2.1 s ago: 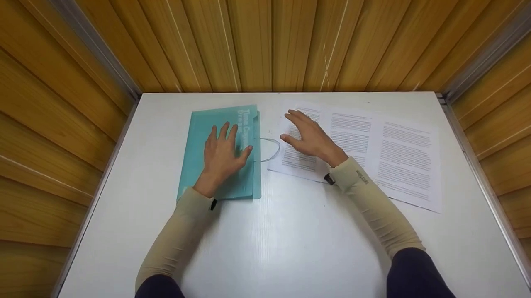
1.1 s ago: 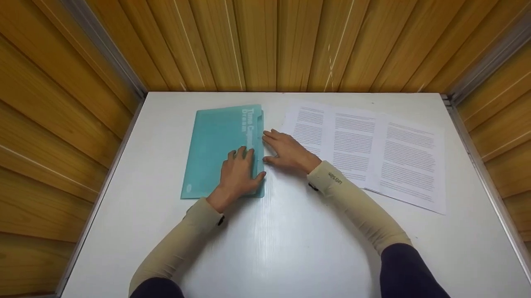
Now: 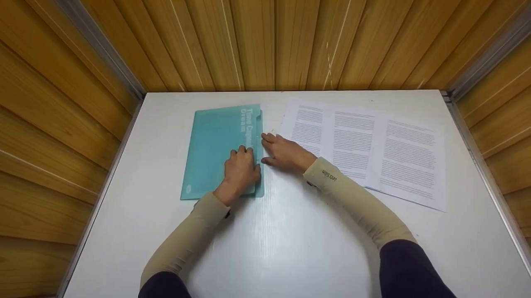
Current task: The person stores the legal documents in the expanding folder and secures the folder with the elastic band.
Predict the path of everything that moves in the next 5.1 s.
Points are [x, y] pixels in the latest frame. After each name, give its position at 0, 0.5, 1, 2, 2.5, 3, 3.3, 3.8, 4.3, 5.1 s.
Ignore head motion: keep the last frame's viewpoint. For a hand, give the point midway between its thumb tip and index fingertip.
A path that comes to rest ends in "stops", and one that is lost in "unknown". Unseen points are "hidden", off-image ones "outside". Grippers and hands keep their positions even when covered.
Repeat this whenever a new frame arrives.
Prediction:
left hand: [258, 163] [254, 164] [245, 160] [233, 148] [227, 144] [220, 142] [216, 141] [207, 140] stops

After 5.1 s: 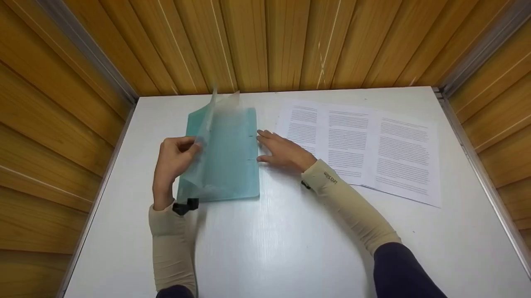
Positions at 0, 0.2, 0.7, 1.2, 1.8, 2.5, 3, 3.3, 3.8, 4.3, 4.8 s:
right hand: [261, 150] [264, 148] [291, 143] [316, 140] [347, 132] [391, 128] [413, 131] [424, 135] [432, 144] [433, 152] [434, 153]

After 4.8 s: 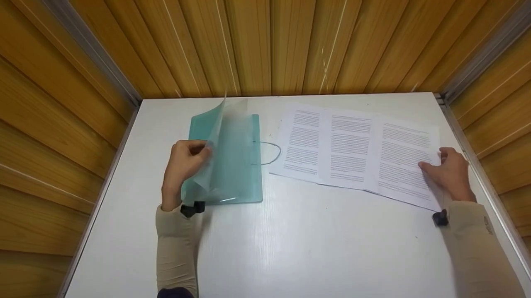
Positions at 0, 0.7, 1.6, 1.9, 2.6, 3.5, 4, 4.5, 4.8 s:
printed white paper document: [405, 162] [405, 162] [405, 162] [406, 161] [403, 157] [397, 150] [392, 146] [384, 142] [382, 139]
right hand: [437, 159] [440, 159] [447, 158] [451, 161] [448, 159] [438, 154] [430, 151] [422, 148] [419, 146]

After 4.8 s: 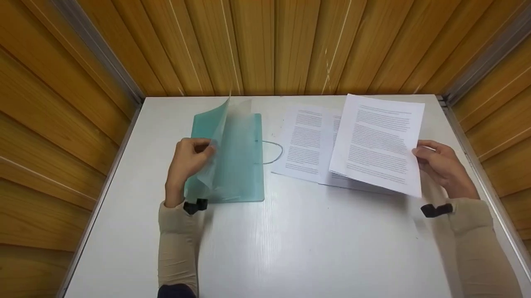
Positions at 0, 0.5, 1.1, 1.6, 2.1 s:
printed white paper document: [378, 143] [370, 140] [359, 140] [349, 138] hidden
right hand: [416, 149] [408, 145] [397, 142] [386, 138] unknown

